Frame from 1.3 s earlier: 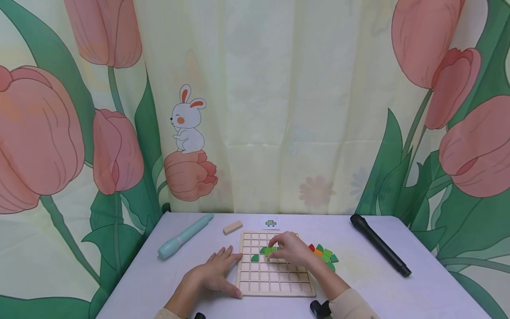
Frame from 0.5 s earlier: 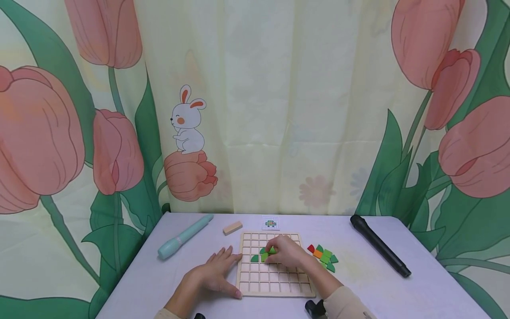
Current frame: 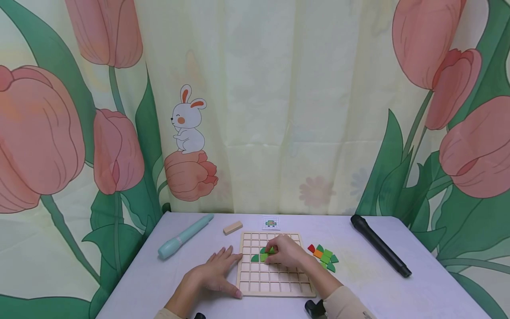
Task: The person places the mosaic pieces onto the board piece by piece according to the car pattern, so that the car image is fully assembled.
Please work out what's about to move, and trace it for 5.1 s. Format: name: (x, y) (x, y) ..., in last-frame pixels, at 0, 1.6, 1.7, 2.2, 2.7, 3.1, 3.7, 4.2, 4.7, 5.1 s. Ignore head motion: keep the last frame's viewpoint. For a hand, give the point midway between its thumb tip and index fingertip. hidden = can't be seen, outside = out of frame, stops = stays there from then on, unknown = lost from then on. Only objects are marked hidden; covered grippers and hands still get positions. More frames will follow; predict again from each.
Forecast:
orange square tile: (318, 253) (318, 253) (318, 253) (318, 253) (318, 253) (318, 253) (317, 252) (316, 252) (311, 244) (301, 241)
right hand: (266, 261) (281, 250) (282, 249) (300, 238) (307, 238) (313, 243) (318, 255) (319, 256) (312, 243) (303, 241)

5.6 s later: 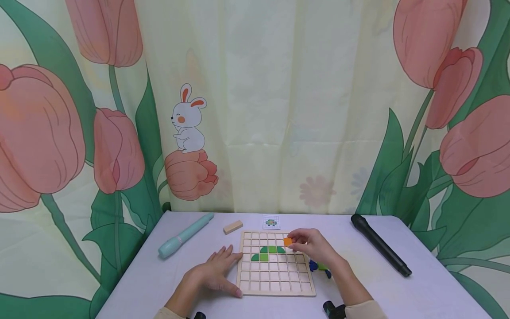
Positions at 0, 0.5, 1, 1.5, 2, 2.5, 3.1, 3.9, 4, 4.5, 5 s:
orange square tile: (288, 242) (280, 247) (274, 253) (272, 257) stops
right hand: (290, 244) (282, 250) (276, 256) (274, 260) (274, 259) (274, 260) (280, 244) (297, 237) (298, 237) (308, 243) (312, 249)

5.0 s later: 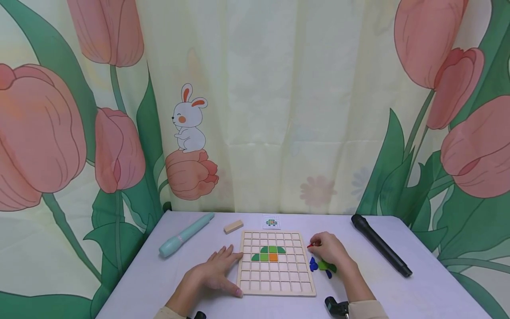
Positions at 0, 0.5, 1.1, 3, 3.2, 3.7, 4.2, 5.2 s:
red quarter-circle tile: (311, 245) (312, 244) (305, 241) (283, 256) stops
right hand: (312, 249) (312, 248) (306, 240) (282, 256) (282, 257) (282, 259) (283, 260) (305, 237)

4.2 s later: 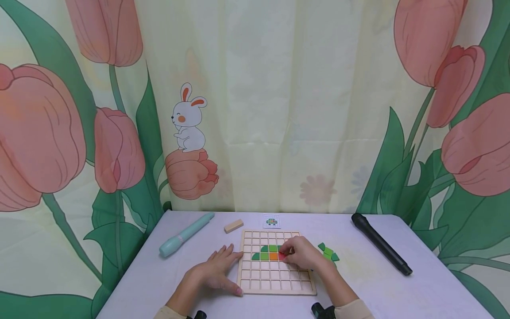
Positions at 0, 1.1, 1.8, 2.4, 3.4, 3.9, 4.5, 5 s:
dark green quarter-circle tile: (322, 246) hidden (321, 247) (322, 245) (314, 242) (301, 244) (292, 249) (290, 253)
right hand: (283, 259) (305, 236) (322, 240) (324, 247) (316, 241) (302, 243) (293, 250) (292, 255)

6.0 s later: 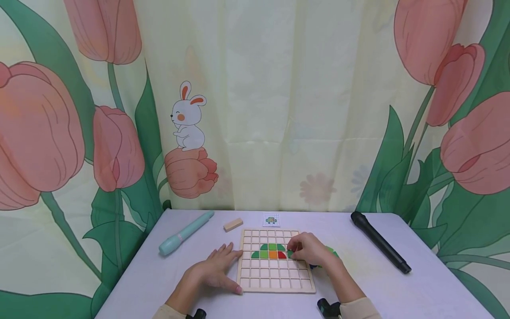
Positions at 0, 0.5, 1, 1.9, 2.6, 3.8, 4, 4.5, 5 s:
dark green quarter-circle tile: (333, 257) (333, 257) (333, 257) (333, 257) (333, 257) (334, 253) (333, 248) (316, 240) (300, 241)
right hand: (291, 256) (292, 257) (293, 250) (310, 242) (329, 247) (340, 256) (337, 250) (318, 239) (303, 240)

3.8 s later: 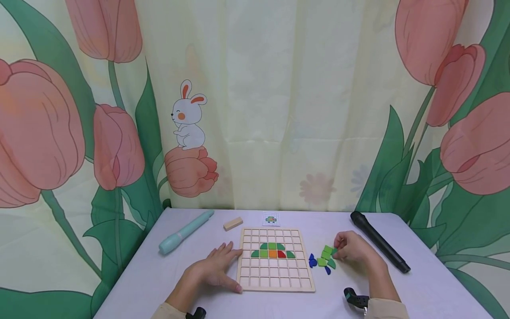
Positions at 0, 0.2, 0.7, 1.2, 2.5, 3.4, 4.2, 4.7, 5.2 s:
dark green quarter-circle tile: (334, 253) (332, 247) (316, 240) (300, 240) (271, 247) (256, 259) stops
right hand: (339, 255) (336, 249) (317, 239) (303, 240) (274, 251) (258, 263) stops

